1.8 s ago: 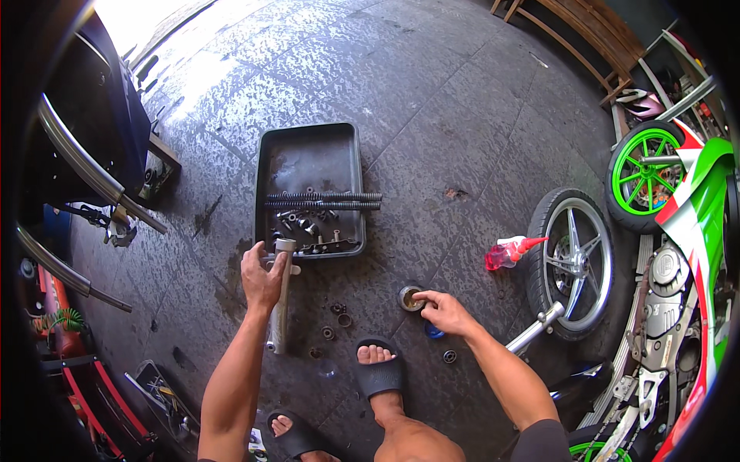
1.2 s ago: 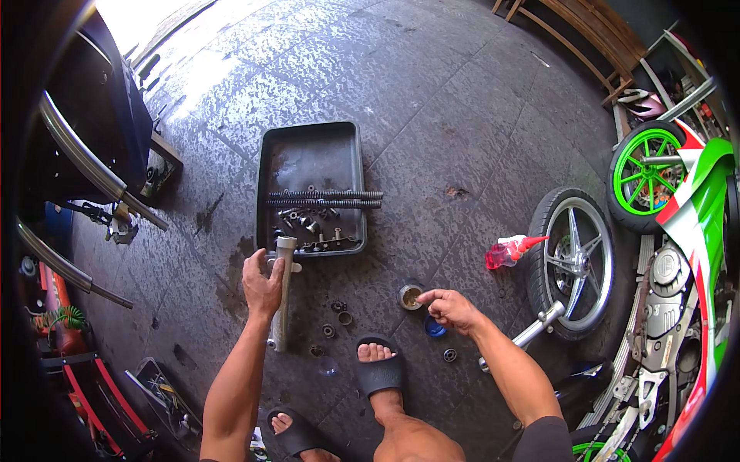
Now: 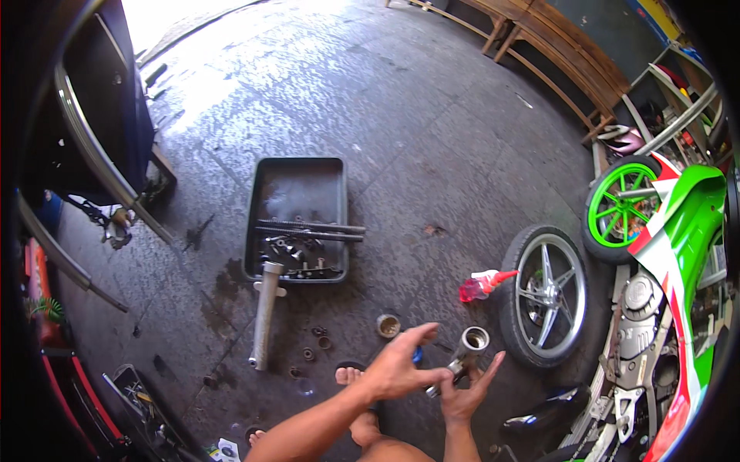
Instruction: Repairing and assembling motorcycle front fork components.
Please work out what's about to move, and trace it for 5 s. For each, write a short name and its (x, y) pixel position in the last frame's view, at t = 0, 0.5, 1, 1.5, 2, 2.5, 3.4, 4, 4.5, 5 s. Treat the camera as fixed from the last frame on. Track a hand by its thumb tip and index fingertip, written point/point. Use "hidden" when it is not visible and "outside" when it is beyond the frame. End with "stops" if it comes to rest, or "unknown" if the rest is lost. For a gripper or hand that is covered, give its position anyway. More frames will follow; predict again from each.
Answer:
silver fork outer tube: (458, 362) (343, 345) (324, 347) (315, 353) (315, 387) (312, 384) (193, 414) (256, 418) (244, 429) (243, 429)
ball-peen hammer with black grip: hidden hidden hidden hidden hidden hidden hidden (172, 460) (168, 449) (164, 440)
dark grey rag: hidden hidden hidden hidden hidden hidden hidden (153, 458) (151, 442) (149, 442)
left hand: (448, 374)/(434, 325) (387, 372)/(388, 341) (378, 374)/(381, 348) (373, 370)/(374, 348) (361, 403)/(363, 378) (361, 396)/(356, 374) (223, 422)/(200, 406) (278, 414)/(249, 409) (170, 431)/(165, 440) (190, 439)/(178, 444)
right hand: (445, 374)/(502, 355) (427, 396)/(450, 340) (422, 386)/(398, 365) (395, 406)/(373, 374) (399, 392)/(367, 377) (381, 401)/(361, 375) (439, 368)/(434, 354) (294, 446)/(227, 399) (273, 432)/(218, 409) (270, 435)/(219, 401)

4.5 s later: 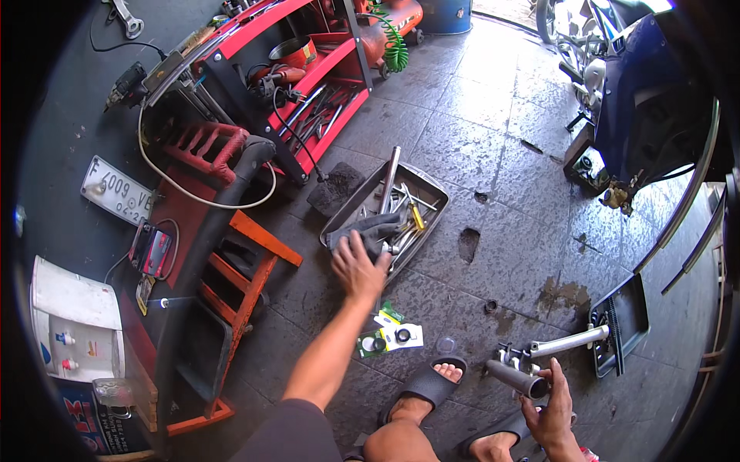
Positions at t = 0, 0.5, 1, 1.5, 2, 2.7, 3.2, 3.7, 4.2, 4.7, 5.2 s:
silver fork outer tube: (515, 377) (518, 377) (526, 367) (516, 372) (521, 374) (526, 378) (525, 380) (509, 386) (495, 348) (407, 276) (413, 278)
ball-peen hammer with black grip: (376, 264) (373, 250) (434, 348) (458, 416) stops
dark grey rag: (363, 232) (341, 220) stops
black rubber fork seal: (402, 335) (402, 335) (402, 335) (402, 335) (463, 347) (525, 385) (524, 391) (512, 368) (500, 345) hidden hidden
black rubber fork seal: (378, 344) (378, 344) (378, 344) (378, 344) (378, 344) (378, 344) (378, 344) (378, 344) (378, 344) (378, 344) (425, 351)
left hand: (383, 253)/(363, 245) (377, 276)/(356, 258) (401, 372)/(396, 358) (449, 382)/(440, 376) (458, 361)/(462, 340) (509, 401)/(529, 373) (510, 403)/(534, 376) (517, 404)/(533, 379) (510, 360)/(505, 339) (364, 245)/(364, 241) (374, 354)/(373, 333)
right hand: (525, 401)/(555, 360) (525, 401)/(565, 359) (529, 381)/(573, 343) (512, 387)/(560, 350) (498, 386)/(556, 359) (499, 392)/(555, 370) (541, 369)/(557, 349) (533, 343)/(565, 317) (567, 360)/(574, 342) (560, 353)/(568, 365) (561, 338)/(577, 346)

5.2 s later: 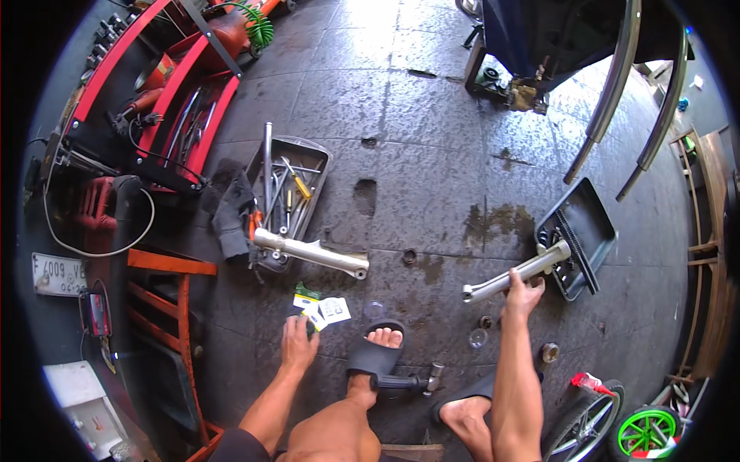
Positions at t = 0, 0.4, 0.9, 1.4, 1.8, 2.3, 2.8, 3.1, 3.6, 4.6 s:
silver fork outer tube: (517, 273) (469, 323) (468, 327) (465, 335) (475, 341) (481, 344) (482, 346) (479, 347) (489, 354) (481, 351)
black rubber fork seal: (345, 327) (389, 323) (461, 332) (471, 338) (478, 342) (485, 352) (490, 350) (484, 350) (473, 349) (481, 346)
left hand: (316, 336)/(306, 317) (393, 337)/(387, 309) (460, 349)/(466, 315) (474, 356)/(478, 323) (480, 364)/(485, 330) (474, 360)/(491, 334) (480, 356)/(492, 334) (481, 358)/(494, 335) (481, 366)/(487, 335) (490, 364)/(489, 333)
right hand: (511, 269)/(535, 272) (441, 318)/(495, 302) (418, 337)/(480, 311) (425, 331)/(479, 313) (422, 331)/(466, 314) (514, 363)/(580, 292) (567, 369)/(621, 259) (505, 298)/(519, 273) (511, 397)/(521, 404) (461, 361)/(479, 349)

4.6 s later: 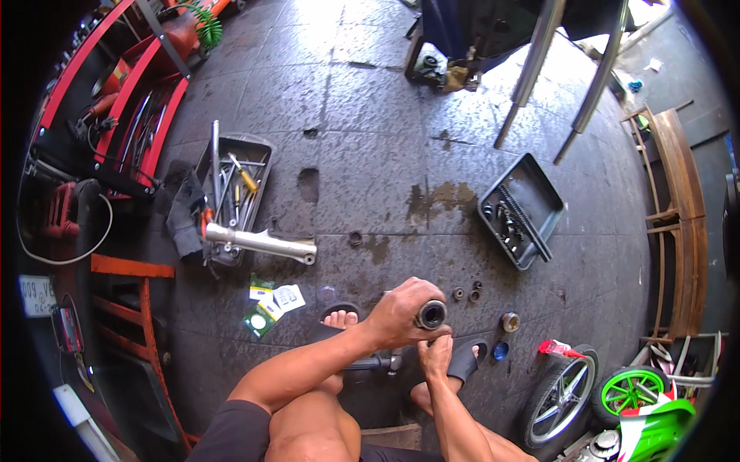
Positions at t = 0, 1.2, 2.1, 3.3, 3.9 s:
ball-peen hammer with black grip: (375, 363) (477, 351) (464, 356) (479, 366) (419, 367)
right hand: (422, 339)/(438, 326) (453, 372)/(474, 344) (447, 380)/(469, 353) (443, 383)/(466, 364) (421, 385)/(436, 360)

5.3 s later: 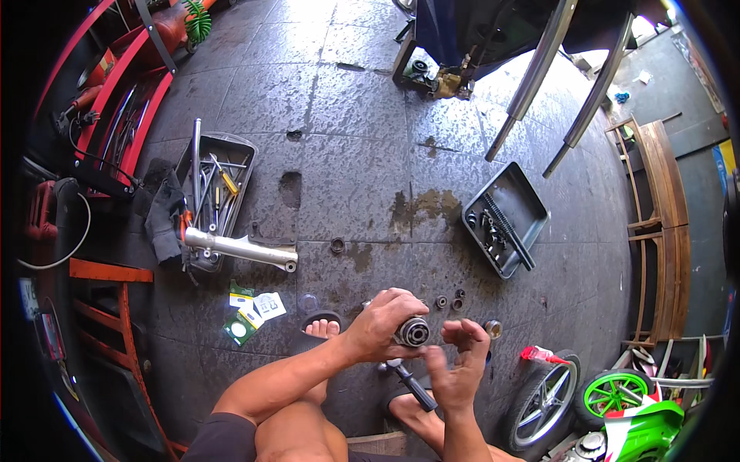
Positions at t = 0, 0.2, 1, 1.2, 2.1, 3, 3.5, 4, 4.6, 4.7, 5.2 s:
ball-peen hammer with black grip: (409, 382) (407, 380) (473, 376) (460, 371) (454, 372) (459, 375) (443, 363) (477, 373) (459, 373) (459, 373) (440, 368)
right hand: (428, 351)/(460, 325) (400, 393)/(424, 373) (447, 408)/(460, 387) (439, 394)/(459, 370) (432, 393)/(452, 374) (436, 400)/(456, 380) (419, 391)/(447, 369) (451, 396)/(467, 382) (437, 397)/(457, 378) (435, 396)/(454, 377) (429, 400)/(452, 375)

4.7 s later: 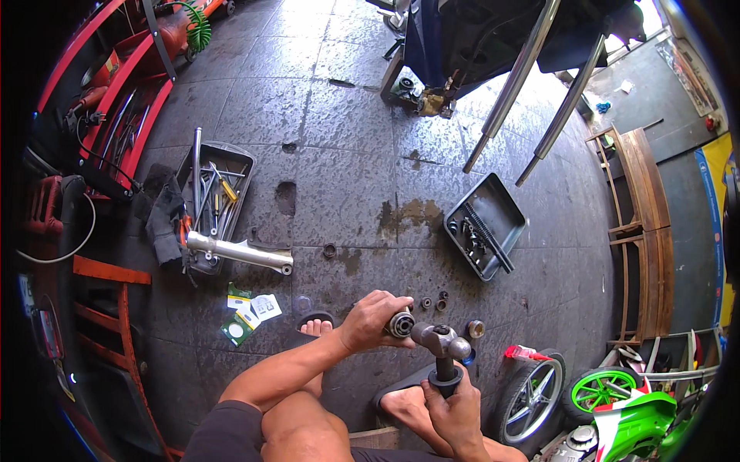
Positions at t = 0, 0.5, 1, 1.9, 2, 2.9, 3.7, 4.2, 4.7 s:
ball-peen hammer with black grip: (445, 360) (428, 357) (466, 363) (435, 357) (437, 355) (504, 364) (455, 350) (474, 337) (457, 350)
left hand: (411, 341)/(410, 307) (408, 340)/(407, 318) (413, 345)/(410, 309) (404, 328)/(407, 313) (403, 326)/(408, 313) (402, 323)/(407, 312) (414, 341)/(409, 320) stops
right hand: (425, 384)/(441, 366) (420, 388)/(439, 365) (442, 387)/(454, 372) (415, 380)/(444, 357) (419, 377)/(446, 356) (465, 374)/(487, 354) (435, 377)/(455, 352) (455, 364)/(474, 344) (439, 375)/(454, 360)

